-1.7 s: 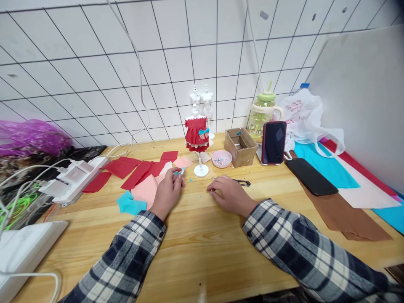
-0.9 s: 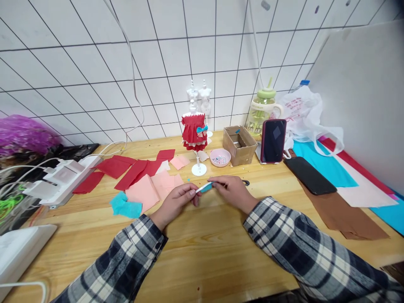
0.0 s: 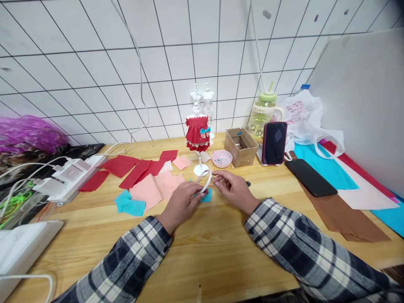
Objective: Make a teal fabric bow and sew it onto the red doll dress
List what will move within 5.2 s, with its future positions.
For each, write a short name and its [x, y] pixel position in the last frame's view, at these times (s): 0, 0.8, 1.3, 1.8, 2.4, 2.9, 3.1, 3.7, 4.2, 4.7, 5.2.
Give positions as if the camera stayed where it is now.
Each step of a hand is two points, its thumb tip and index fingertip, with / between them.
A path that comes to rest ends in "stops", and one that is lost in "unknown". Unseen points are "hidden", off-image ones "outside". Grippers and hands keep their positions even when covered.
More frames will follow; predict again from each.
thin white tape roll: [205, 182] [200, 184] [199, 185] [194, 186] [199, 186] [197, 185] [197, 186] [169, 172] [178, 180] stops
short white tape strip: hidden hidden hidden hidden hidden hidden [204, 191] [211, 187] [206, 190] [208, 193] [205, 182]
left hand: [204, 194]/[207, 193] [204, 200]/[211, 189] [204, 200]/[207, 196] [203, 198]/[207, 191] [203, 198]/[206, 193] [197, 191]/[198, 194] [195, 189]/[196, 194] [177, 177]/[178, 178] [199, 188]/[200, 190] [204, 196]/[204, 200] [200, 188]/[208, 188]
right hand: [216, 185]/[212, 175] [207, 198]/[205, 183] [209, 198]/[205, 189] [209, 196]/[205, 183] [214, 186]/[212, 187] [212, 188]/[211, 190] [211, 192]/[209, 194] [217, 189]/[216, 191] [214, 189]/[214, 190] [212, 190]/[212, 192] [212, 189]/[210, 184]

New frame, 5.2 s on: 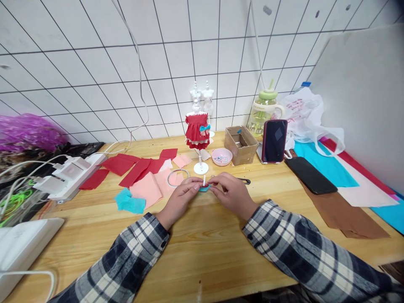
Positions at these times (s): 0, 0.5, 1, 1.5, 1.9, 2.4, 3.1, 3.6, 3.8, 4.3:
short white tape strip: [205, 180] [208, 182] [208, 190] [203, 190] [202, 191] [203, 191] [208, 190] [215, 178] [222, 172] [244, 145]
left hand: [199, 186]/[208, 186] [204, 193]/[211, 190] [209, 195]/[212, 196] [201, 193]/[203, 196] [199, 193]/[204, 196] [201, 191]/[205, 194] [202, 194]/[207, 196] [199, 190]/[201, 195] stops
right hand: [212, 186]/[209, 182] [211, 190]/[209, 190] [210, 192]/[210, 193] [206, 195]/[202, 195] [207, 195]/[200, 194] [208, 194]/[204, 193] [211, 192]/[211, 193] [219, 181]/[219, 182] [223, 173]/[224, 173] [248, 145]/[247, 145]

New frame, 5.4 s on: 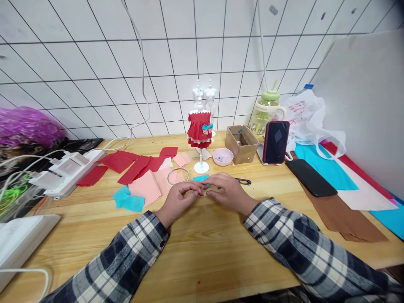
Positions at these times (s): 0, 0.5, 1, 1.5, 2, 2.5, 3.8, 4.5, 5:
thin white tape roll: [178, 176] [178, 176] [178, 176] [178, 176] [178, 176] [178, 176] [178, 176] [167, 174] [159, 173]
small teal fabric piece: [201, 178] [201, 178] [201, 178] [201, 178] [201, 178] [201, 178] [210, 193] stops
left hand: [200, 191]/[202, 196] [200, 195]/[205, 196] [200, 191]/[208, 184] [211, 203]/[209, 199] [230, 206]/[224, 201] [228, 205]/[222, 203] [203, 192]/[211, 194] unknown
right hand: [207, 193]/[201, 186] [212, 191]/[209, 193] [218, 188]/[218, 191] [229, 178]/[229, 179] [229, 178]/[229, 178] [230, 179]/[230, 180] [215, 197]/[212, 196] [217, 197]/[215, 195] [217, 197]/[215, 195]

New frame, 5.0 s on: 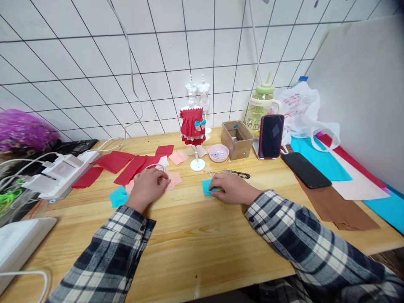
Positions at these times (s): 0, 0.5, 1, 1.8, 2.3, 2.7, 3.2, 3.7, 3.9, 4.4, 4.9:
small pink fabric square: [175, 178] [171, 175] [204, 174] stops
left hand: [169, 179]/[166, 179] [165, 173]/[166, 175] [199, 181]/[202, 180] [206, 198]/[206, 198] [206, 198]/[206, 198] stops

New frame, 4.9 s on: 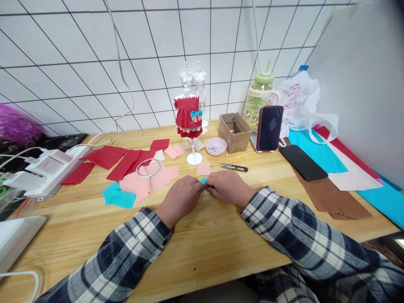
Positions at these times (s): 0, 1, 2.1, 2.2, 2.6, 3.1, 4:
small teal fabric piece: [204, 181] [205, 184] [205, 187] [205, 187] [205, 187] [205, 188] [208, 189]
right hand: [207, 189]/[209, 187] [208, 188]/[209, 188] [208, 188]/[209, 188] [208, 188]/[209, 187] [209, 187]/[211, 188] [209, 187]/[211, 188] [210, 183]/[205, 176]

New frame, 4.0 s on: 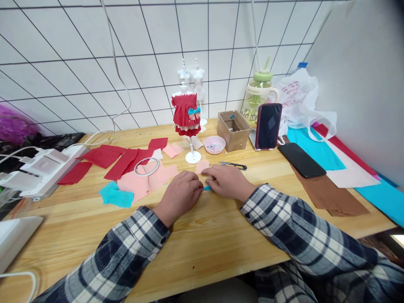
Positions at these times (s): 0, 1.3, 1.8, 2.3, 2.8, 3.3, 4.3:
small pink fabric square: [203, 167] [201, 176] stops
right hand: [208, 181]/[204, 175] [209, 180]/[207, 182] [211, 173]/[205, 166] [217, 165]/[215, 164] [206, 186]/[205, 184] [206, 186]/[204, 183] [211, 183]/[204, 184]

